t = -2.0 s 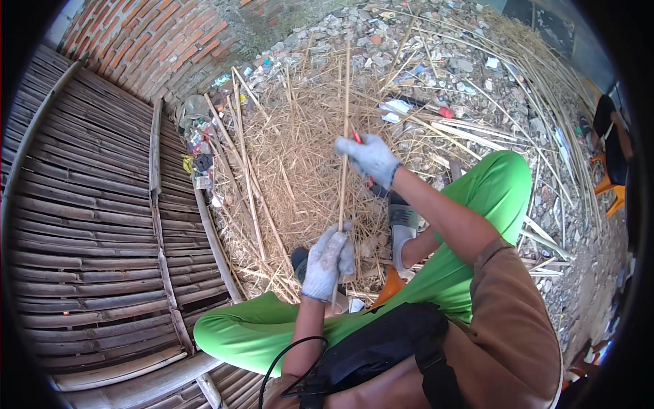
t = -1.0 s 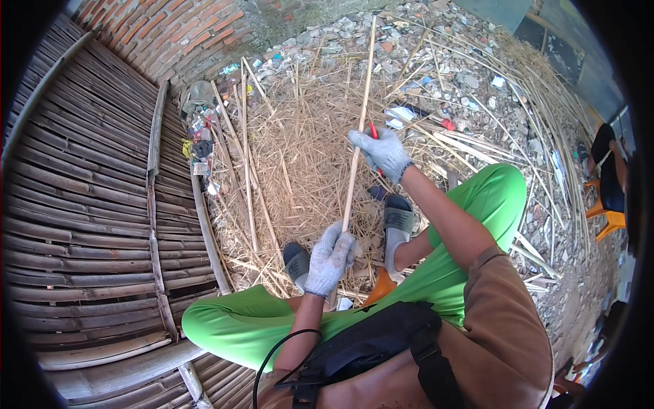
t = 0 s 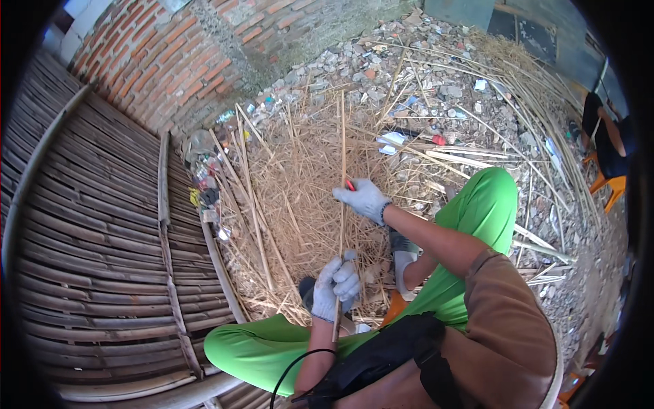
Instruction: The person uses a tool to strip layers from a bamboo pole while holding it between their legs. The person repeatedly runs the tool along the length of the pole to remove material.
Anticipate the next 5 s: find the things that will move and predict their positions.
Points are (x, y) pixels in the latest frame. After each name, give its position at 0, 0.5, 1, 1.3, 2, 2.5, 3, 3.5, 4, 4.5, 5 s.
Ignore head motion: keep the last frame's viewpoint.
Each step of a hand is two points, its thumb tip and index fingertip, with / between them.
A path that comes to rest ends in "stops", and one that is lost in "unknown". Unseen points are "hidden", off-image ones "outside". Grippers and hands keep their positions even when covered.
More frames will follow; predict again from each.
long thin bamboo strip: (342, 223) (326, 215) (334, 223) (336, 220) (339, 225) (342, 227) (339, 226) (353, 234) (341, 228) stops
red-handled knife: (349, 185) (339, 208) (343, 206) (343, 201) (345, 210) (350, 200) (347, 208) (378, 173) (351, 200) (345, 212) (376, 171)
left hand: (334, 261)/(352, 254) (331, 254)/(339, 249) (339, 258)/(344, 255) (340, 261)/(343, 257) (343, 263)/(349, 261) (345, 266)/(350, 265) (344, 265)/(349, 264) (351, 272)/(356, 273) (344, 267)/(346, 258) (341, 267)/(345, 261) (347, 272)/(350, 263)
right hand: (332, 192)/(344, 201) (333, 214)/(340, 213) (344, 209)/(349, 209) (344, 207)/(350, 206) (347, 209)/(353, 208) (350, 208)/(356, 208) (351, 212)/(354, 211) (371, 178)/(377, 181) (349, 204)/(356, 204) (350, 213)/(352, 212) (372, 173)/(379, 176)

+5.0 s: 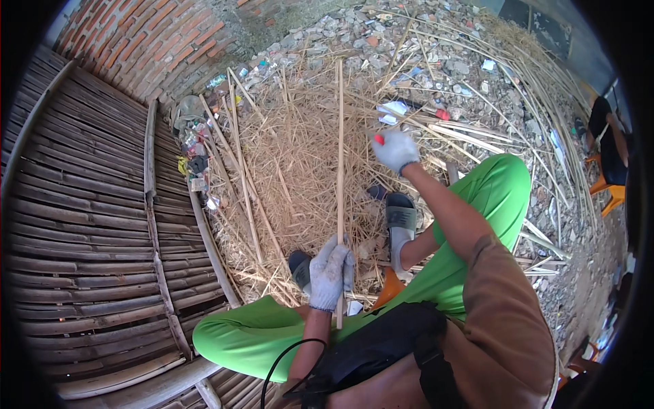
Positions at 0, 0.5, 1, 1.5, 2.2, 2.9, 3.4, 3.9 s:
long thin bamboo strip: (340, 198) (335, 206) (340, 211) (346, 227) stops
red-handled knife: (379, 139) (341, 193) (350, 187) (352, 208) (356, 198) (353, 205) (354, 201) (357, 187)
left hand: (343, 249)/(347, 238) (338, 250)/(333, 237) (343, 254)/(334, 240) (345, 259)/(342, 248) (344, 257)/(348, 247) (348, 256)/(347, 247) (342, 253)/(343, 246) (338, 252)/(343, 244)
right hand: (375, 141)/(381, 145) (343, 197)/(349, 195) (351, 193)/(358, 191) (355, 212)/(362, 210) (356, 205)/(364, 202) (355, 209)/(363, 207) (355, 206)/(362, 204) (357, 196)/(365, 195)

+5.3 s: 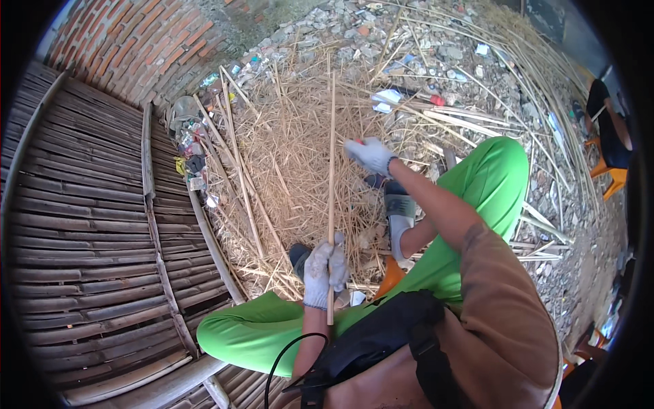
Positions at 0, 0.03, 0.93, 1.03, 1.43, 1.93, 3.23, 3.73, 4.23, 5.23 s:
long thin bamboo strip: (331, 199) (333, 194) (342, 142) (337, 148) (330, 149) (252, 94) (265, 189) (261, 168) (317, 197) (324, 236)
red-handled knife: (360, 143) (354, 139) (378, 41) (373, 38) (371, 14) (257, 4) (301, 137) (289, 39) (341, 74) (340, 179)
left hand: (327, 245)/(343, 237) (327, 244)/(343, 236) (346, 230)/(344, 197) (348, 228)/(347, 191) (330, 224)/(327, 172) (262, 101)/(283, 99) (240, 176)/(266, 166) (254, 152)/(257, 128) (311, 212)/(318, 191) (321, 281)/(328, 269)
right hand: (354, 144)/(358, 153) (346, 140)/(349, 152) (317, 67)/(319, 77) (309, 65)/(324, 82) (313, 43)/(321, 75) (220, 36)/(242, 59) (307, 129)/(287, 134) (267, 44)/(286, 54) (320, 85)/(330, 100) (332, 186)/(353, 182)

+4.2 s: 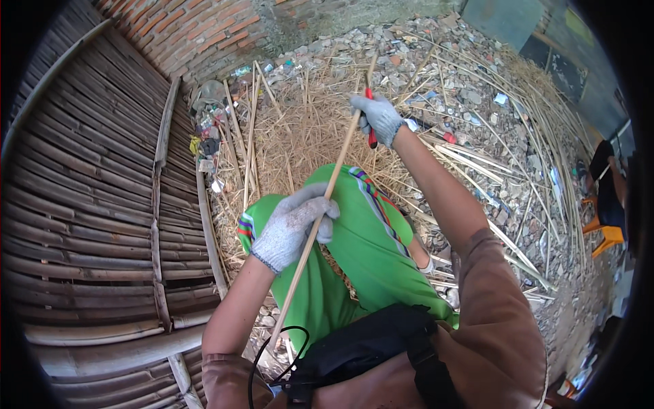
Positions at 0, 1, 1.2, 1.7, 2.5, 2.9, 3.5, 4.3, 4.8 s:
long thin bamboo strip: (327, 196) (325, 234) (325, 238) (325, 236) (313, 246) (329, 231) (328, 213) (312, 242) (311, 244)
red-handled knife: (369, 95) (348, 187) (346, 190) (345, 192) (414, 124) (353, 166) (348, 147) (342, 187) (335, 189)
left hand: (325, 203)/(332, 189) (318, 272)/(324, 265) (315, 274)/(322, 268) (316, 272)/(323, 267) (301, 288)/(311, 286) (321, 266)/(330, 263) (329, 222)/(337, 217) (307, 254)/(319, 254) (311, 251)/(319, 254)
right hand: (349, 101)/(354, 116) (341, 191)/(359, 193) (341, 197)/(357, 196) (341, 198)/(355, 197) (401, 122)/(408, 130) (342, 167)/(353, 171) (333, 153)/(342, 165) (340, 191)/(347, 184) (330, 195)/(344, 191)

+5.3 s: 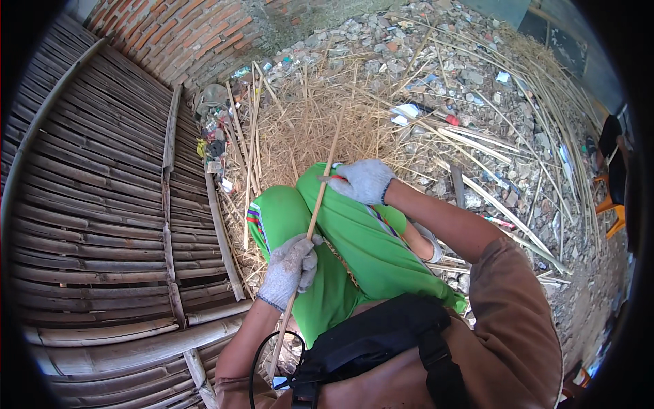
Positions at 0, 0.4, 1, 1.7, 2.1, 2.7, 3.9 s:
long thin bamboo strip: (310, 235) (305, 244) (306, 245) (302, 249) (314, 236) (311, 241) (308, 245)
red-handled knife: (336, 179) (334, 182) (334, 183) (351, 158) (342, 177) stops
left hand: (308, 241)/(319, 244) (302, 248)/(313, 252) (302, 255)/(312, 257) (294, 268)/(308, 269) (314, 239)/(324, 241) (308, 251)/(319, 254) (304, 249)/(318, 253)
right hand: (329, 183)/(345, 184) (327, 187)/(347, 190) (328, 189)/(351, 191) (350, 157)/(357, 160) (333, 183)/(351, 187) (330, 188)/(357, 192) (333, 188)/(352, 186)

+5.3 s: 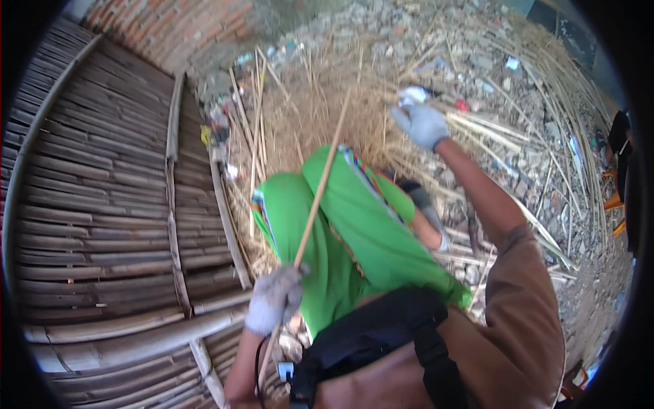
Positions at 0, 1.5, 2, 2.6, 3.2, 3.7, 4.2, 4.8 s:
long thin bamboo strip: (305, 240) (315, 181) (326, 185) (335, 181) (315, 230) (310, 239) (310, 249) (310, 242)
red-handled knife: (406, 109) (334, 132) (340, 140) (360, 108) (343, 168) (338, 170) (342, 169) (338, 175)
left hand: (298, 272)/(310, 275) (289, 284)/(290, 275) (308, 250)/(306, 228) (321, 243)/(322, 225) (311, 250)/(323, 251) (307, 246)/(321, 251) (308, 261)/(321, 266) (308, 258)/(318, 261)
right hand: (385, 114)/(399, 123) (319, 140)/(328, 153) (326, 150)/(335, 166) (344, 121)/(347, 132) (334, 172)/(351, 172) (330, 177)/(351, 177) (337, 175)/(354, 173) (334, 181)/(355, 180)

